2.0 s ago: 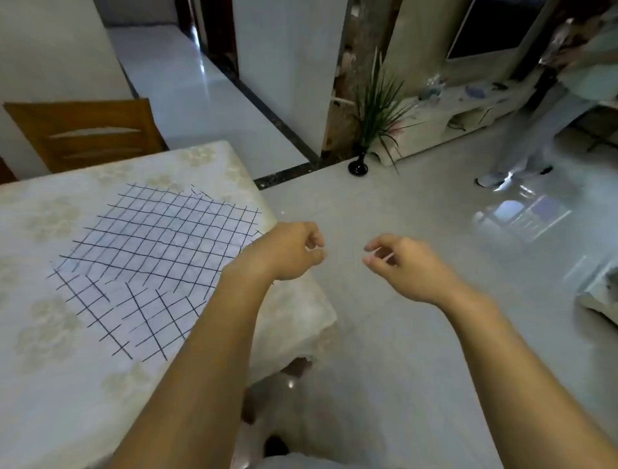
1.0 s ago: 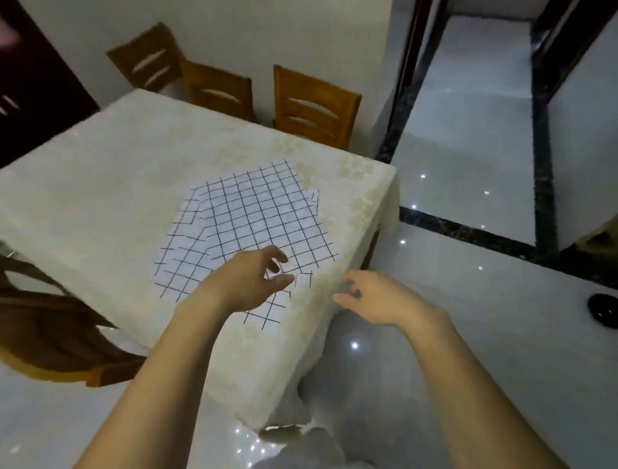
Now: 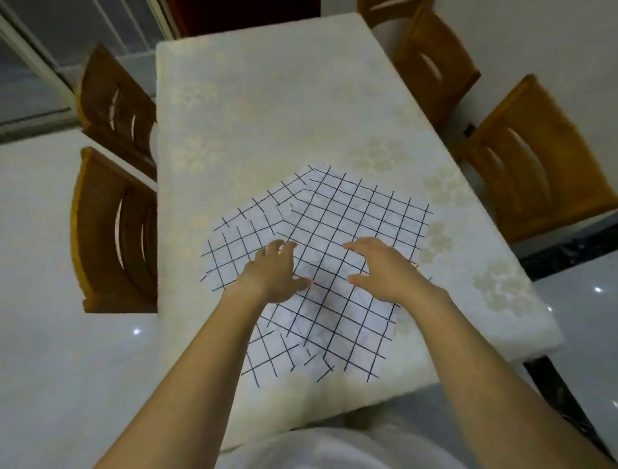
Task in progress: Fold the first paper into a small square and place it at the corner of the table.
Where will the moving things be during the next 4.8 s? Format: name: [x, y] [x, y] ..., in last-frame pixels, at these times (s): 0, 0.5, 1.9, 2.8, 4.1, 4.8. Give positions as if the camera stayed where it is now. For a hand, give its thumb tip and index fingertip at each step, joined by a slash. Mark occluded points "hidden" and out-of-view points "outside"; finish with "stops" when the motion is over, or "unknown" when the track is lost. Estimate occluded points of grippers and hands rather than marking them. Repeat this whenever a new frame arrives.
white grid-patterned paper sheet: [346, 259] [346, 260] [353, 260] [354, 262] [350, 254] [313, 267]
left hand: [310, 279]/[293, 239] [340, 308]/[307, 262] [300, 238]/[282, 220] [358, 279]/[340, 252] [328, 256]/[305, 226] [276, 254]/[260, 252]
right hand: [346, 276]/[345, 242] [337, 303]/[331, 251] [356, 221]/[363, 199] [406, 268]/[418, 245] [361, 218]/[357, 200] [330, 256]/[337, 239]

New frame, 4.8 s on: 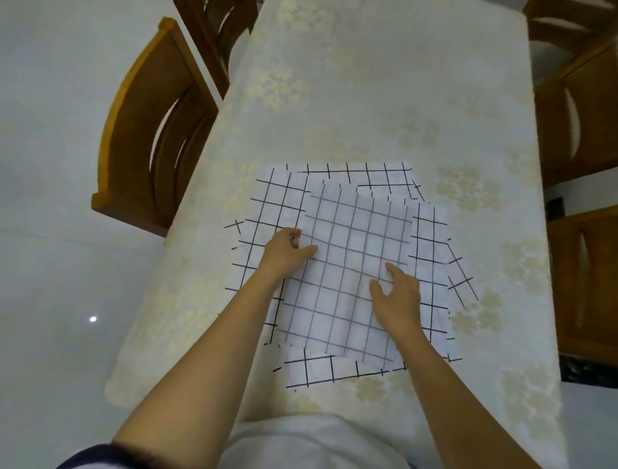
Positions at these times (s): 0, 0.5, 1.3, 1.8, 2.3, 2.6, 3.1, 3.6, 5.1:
white grid-patterned paper sheet: [343, 273] [348, 275] [340, 292] [353, 318] [329, 292] [354, 305] [339, 298] [345, 297] [321, 294]
left hand: [316, 244]/[298, 231] [318, 250]/[303, 259] [386, 290]/[397, 288] [358, 229]/[356, 227] [308, 209]/[298, 218] [330, 234]/[325, 239] [312, 232]/[314, 208] [338, 316]/[348, 244] [290, 253]/[289, 239]
right hand: [373, 278]/[388, 261] [388, 268]/[403, 275] [384, 302]/[385, 317] [409, 305]/[408, 317] [416, 263]/[417, 255] [343, 280]/[361, 250] [354, 284]/[378, 246] [405, 278]/[417, 286] [297, 267]/[320, 232]

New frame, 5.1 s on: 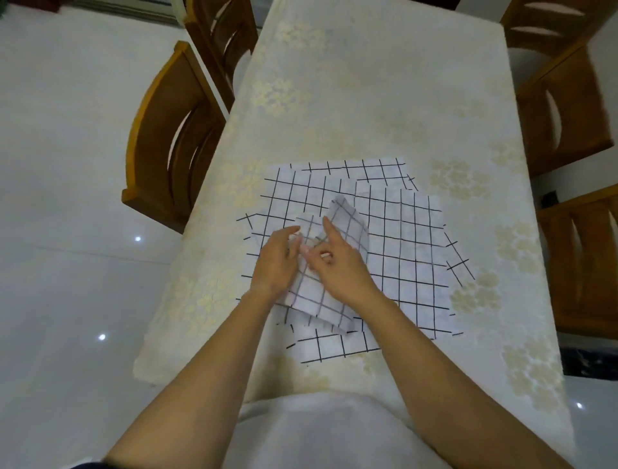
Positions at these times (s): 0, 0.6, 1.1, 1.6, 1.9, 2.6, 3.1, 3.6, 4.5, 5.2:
white grid-patterned paper sheet: [326, 271] [318, 271] [327, 278] [357, 303] [357, 296] [353, 292] [351, 294] [354, 295] [353, 294] [332, 289]
left hand: [297, 236]/[295, 226] [343, 290]/[353, 264] [357, 272]/[373, 268] [343, 250]/[337, 251] [321, 245]/[317, 236] [343, 272]/[339, 241] [336, 275]/[337, 245] [338, 286]/[338, 246] [344, 330]/[345, 248] [337, 285]/[324, 238]
right hand: [304, 243]/[323, 215] [352, 288]/[353, 290] [365, 291]/[360, 287] [388, 271]/[392, 280] [414, 262]/[428, 249] [366, 277]/[382, 250] [362, 282]/[376, 254] [389, 272]/[409, 251] [391, 295]/[398, 297] [342, 269]/[349, 278]

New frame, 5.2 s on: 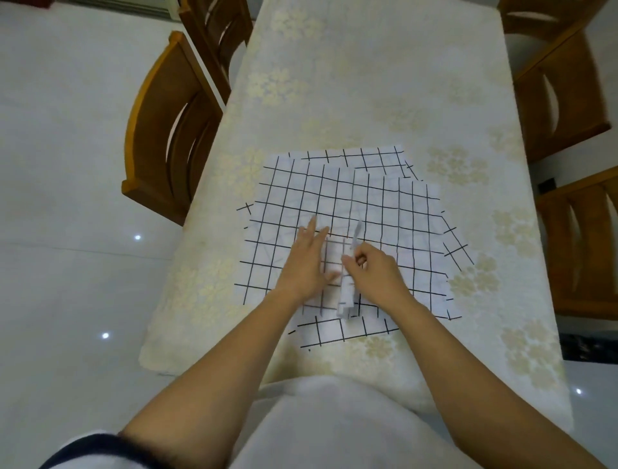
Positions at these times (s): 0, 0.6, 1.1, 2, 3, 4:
white grid-patterned paper sheet: [333, 276] [326, 277] [353, 281] [336, 284] [356, 282] [387, 306]
left hand: [339, 272]/[324, 225] [325, 268]/[324, 246] [347, 242]/[342, 247] [286, 271]/[303, 234] [316, 282]/[318, 249] [355, 263]/[356, 273]
right hand: [343, 255]/[350, 264] [346, 277]/[353, 280] [371, 256]/[371, 259] [372, 277]/[385, 253] [392, 279]/[410, 258] [423, 288]/[420, 284]

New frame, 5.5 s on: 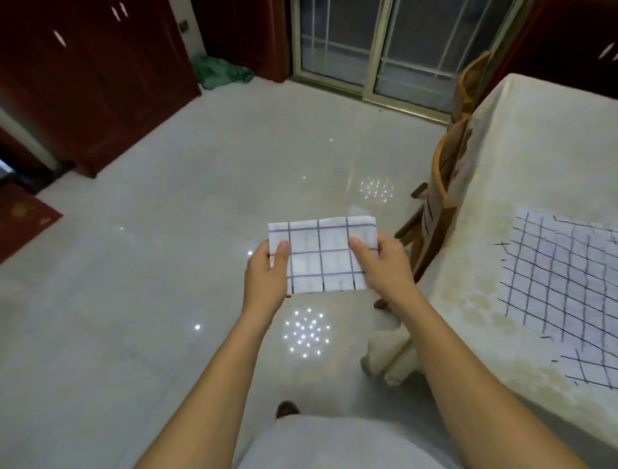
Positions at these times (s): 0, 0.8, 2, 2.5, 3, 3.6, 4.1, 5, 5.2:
white grid-patterned paper sheet: [323, 254] [304, 117] [414, 57] [395, 40] [416, 16] [486, 36] [539, 43] outside outside
left hand: [283, 242]/[291, 245] [290, 87]/[293, 95] [405, 8]/[407, 13] outside outside outside outside outside outside
right hand: [355, 237]/[350, 239] [338, 75]/[333, 90] [431, 10]/[433, 10] outside outside outside outside outside outside

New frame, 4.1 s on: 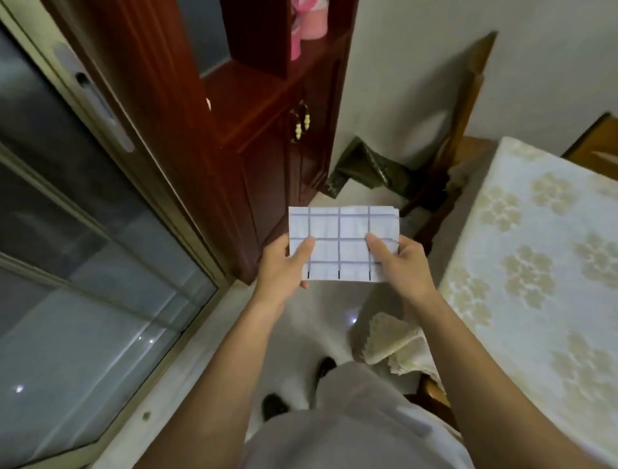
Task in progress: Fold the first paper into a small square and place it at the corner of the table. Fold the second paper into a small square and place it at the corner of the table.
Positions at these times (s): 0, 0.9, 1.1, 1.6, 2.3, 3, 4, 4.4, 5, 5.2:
white grid-patterned paper sheet: [344, 243] [472, 203] [536, 239] [485, 329] [474, 332] [480, 319] [485, 305] [485, 305] hidden hidden
left hand: [310, 240]/[313, 235] [470, 166]/[474, 165] [530, 189]/[535, 187] [512, 271]/[519, 274] [483, 302]/[520, 314] [523, 318]/[538, 327] outside outside unknown
right hand: [370, 236]/[366, 241] [523, 181]/[514, 184] [585, 216]/[572, 221] [513, 304]/[508, 308] [484, 303]/[509, 326] [510, 353]/[513, 366] outside outside unknown

